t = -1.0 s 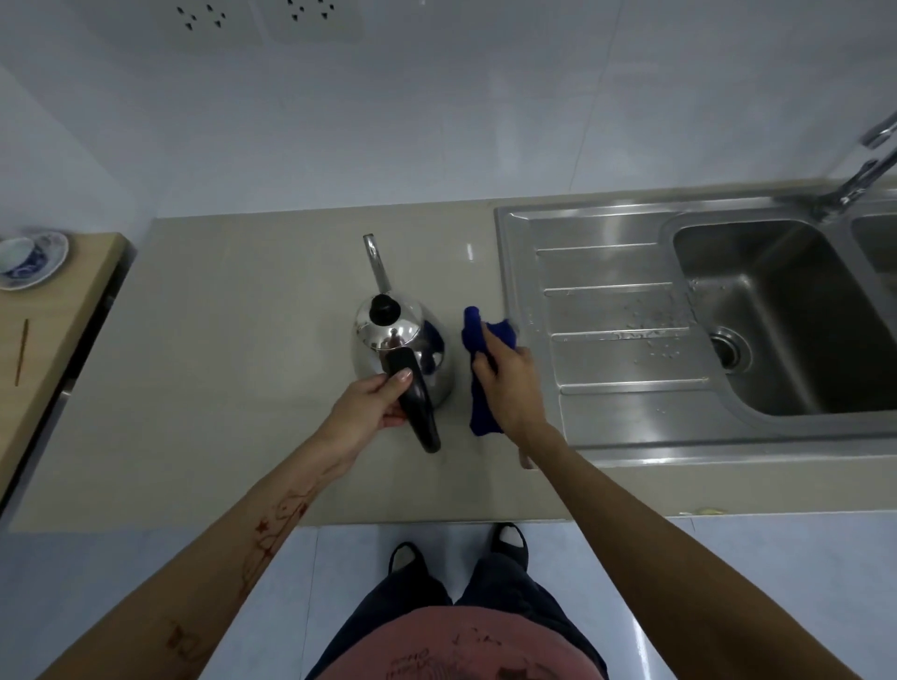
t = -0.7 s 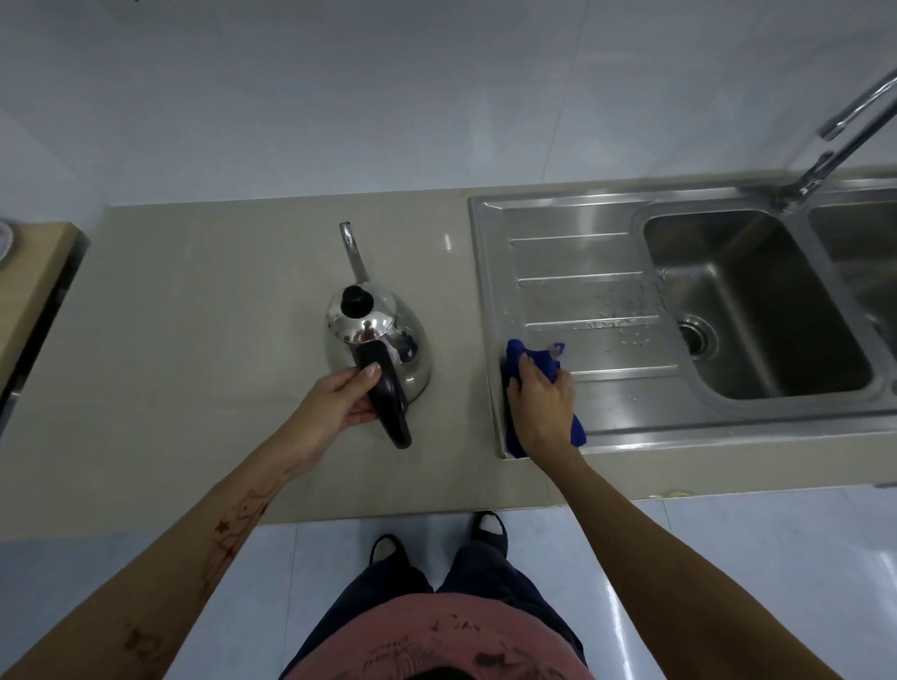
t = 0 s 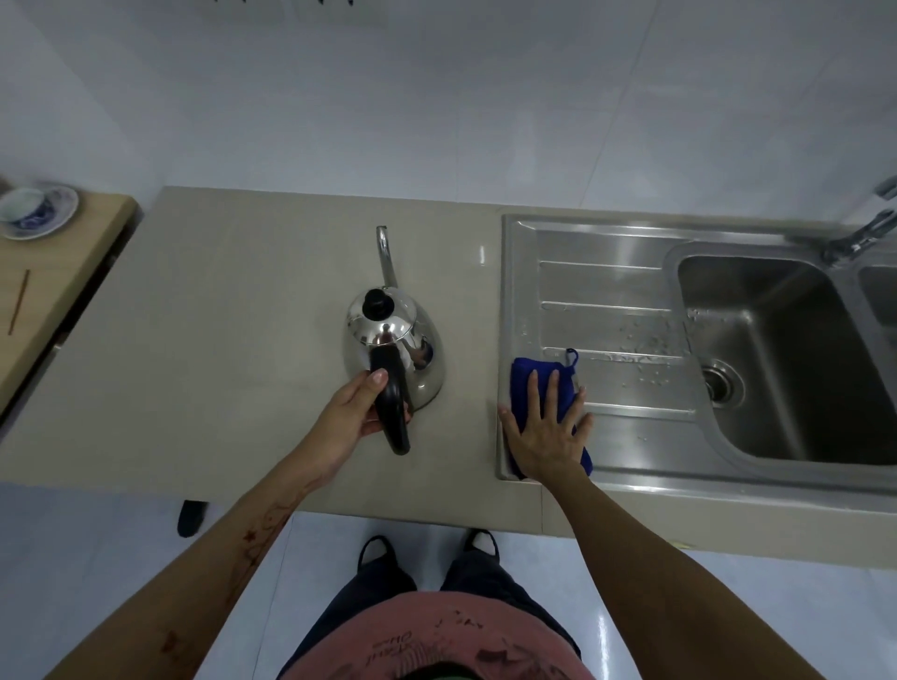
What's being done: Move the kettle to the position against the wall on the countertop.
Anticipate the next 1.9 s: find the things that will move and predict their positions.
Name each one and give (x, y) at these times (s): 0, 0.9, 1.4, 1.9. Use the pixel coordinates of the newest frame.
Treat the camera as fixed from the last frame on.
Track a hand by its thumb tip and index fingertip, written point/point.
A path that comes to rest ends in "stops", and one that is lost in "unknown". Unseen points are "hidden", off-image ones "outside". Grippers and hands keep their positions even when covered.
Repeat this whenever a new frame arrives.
stainless steel kettle with black handle: (394, 346) (381, 336) (378, 268) (396, 190)
blue cloth: (544, 407) (528, 418) stops
left hand: (382, 373)/(400, 388) (338, 338)/(318, 348) (330, 244)/(324, 248) (359, 155)/(359, 156)
right hand: (504, 407)/(539, 374) (418, 291)/(433, 298) (416, 232)/(429, 259) (428, 155)/(430, 188)

